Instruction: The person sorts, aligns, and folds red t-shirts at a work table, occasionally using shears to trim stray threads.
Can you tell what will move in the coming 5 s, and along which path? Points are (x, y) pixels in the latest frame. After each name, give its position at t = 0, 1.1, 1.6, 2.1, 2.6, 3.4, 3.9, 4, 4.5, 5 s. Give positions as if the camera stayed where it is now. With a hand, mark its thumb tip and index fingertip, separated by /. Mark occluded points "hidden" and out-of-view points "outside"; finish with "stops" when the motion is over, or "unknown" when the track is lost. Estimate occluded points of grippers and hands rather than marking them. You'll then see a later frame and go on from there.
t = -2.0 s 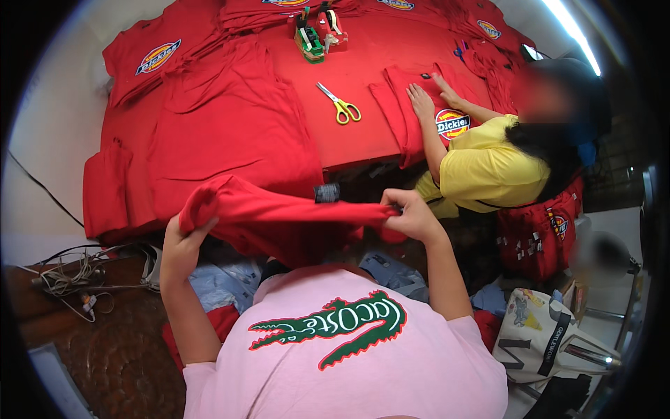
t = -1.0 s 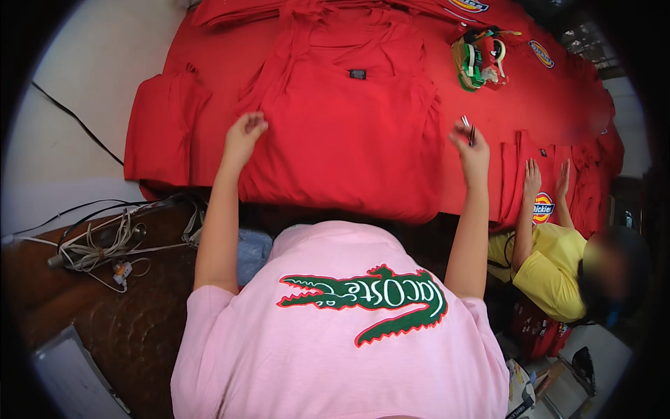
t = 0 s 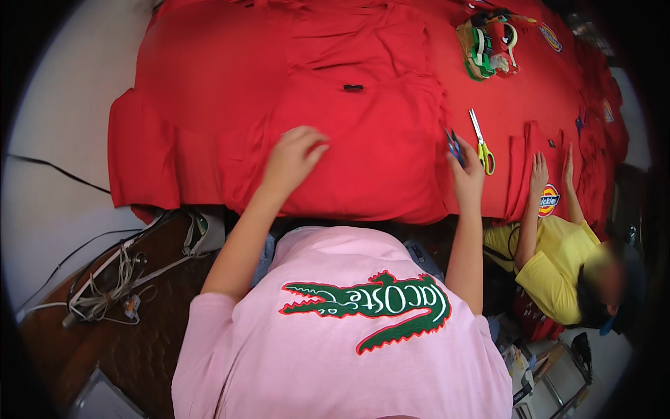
red t-shirt: (356, 149) (351, 143) (351, 148) (355, 150) (333, 153) (330, 156) (326, 136) (337, 108) (339, 107) (343, 107)
blue thread snips: (455, 148) (392, 96) (401, 94) (387, 99) (393, 103) (436, 224) (580, 101) (563, 64) (465, 164) (464, 159)
left hand: (322, 146)/(320, 139) (349, 66)/(352, 68) (369, 97)/(375, 92) (369, 82)/(370, 80) (350, 78)/(355, 80) (244, 216)/(233, 211) (136, 59)/(144, 46) (168, 18)/(172, 10) (241, 177)/(239, 163) (246, 171)/(245, 167)
right hand: (448, 152)/(454, 138) (391, 104)/(395, 107) (397, 99)/(397, 104) (384, 105)/(394, 110) (403, 104)/(401, 105) (430, 222)/(446, 226) (555, 79)/(549, 77) (539, 45)/(533, 39) (461, 161)/(470, 152) (472, 169)/(482, 160)

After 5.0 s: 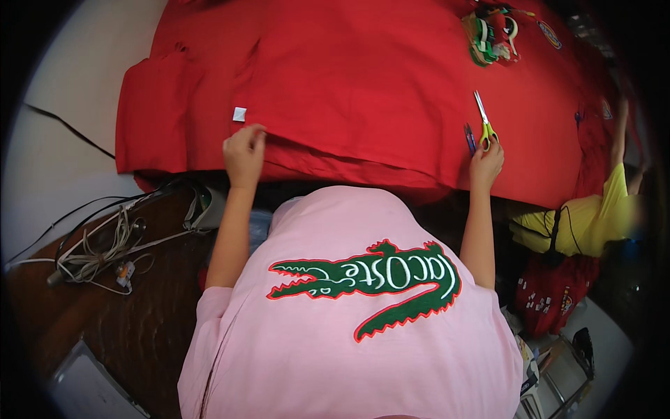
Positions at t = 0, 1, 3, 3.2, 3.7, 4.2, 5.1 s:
red t-shirt: (358, 79) (366, 69) (343, 40) (342, 41) (340, 39) (340, 39) (336, 43)
yellow-handled scissors: (486, 124) (458, 124) (374, 100) (377, 103) (372, 100) (368, 103) (366, 107)
left hand: (259, 134)/(259, 130) (331, 99)/(321, 81) (347, 94)/(318, 53) (339, 87)/(319, 57) (346, 95)/(319, 56) (341, 96)/(315, 60) (338, 101)/(311, 63)
right hand: (480, 146)/(490, 137) (449, 145)/(444, 143) (389, 123)/(399, 111) (391, 125)/(401, 116) (385, 126)/(398, 116) (381, 131)/(395, 118) (376, 133)/(393, 123)

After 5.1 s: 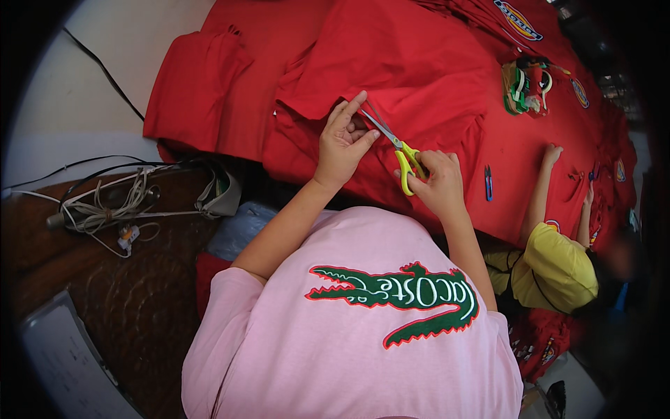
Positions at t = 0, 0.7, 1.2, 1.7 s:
yellow-handled scissors: (399, 146) (393, 148) (403, 151) (382, 152)
left hand: (377, 135)/(363, 93) (374, 139)/(356, 96) (364, 139)/(351, 101) (348, 131)/(331, 98)
right hand: (402, 173)/(419, 167) (395, 175)/(414, 175) (408, 177)/(417, 169) (386, 180)/(403, 172)

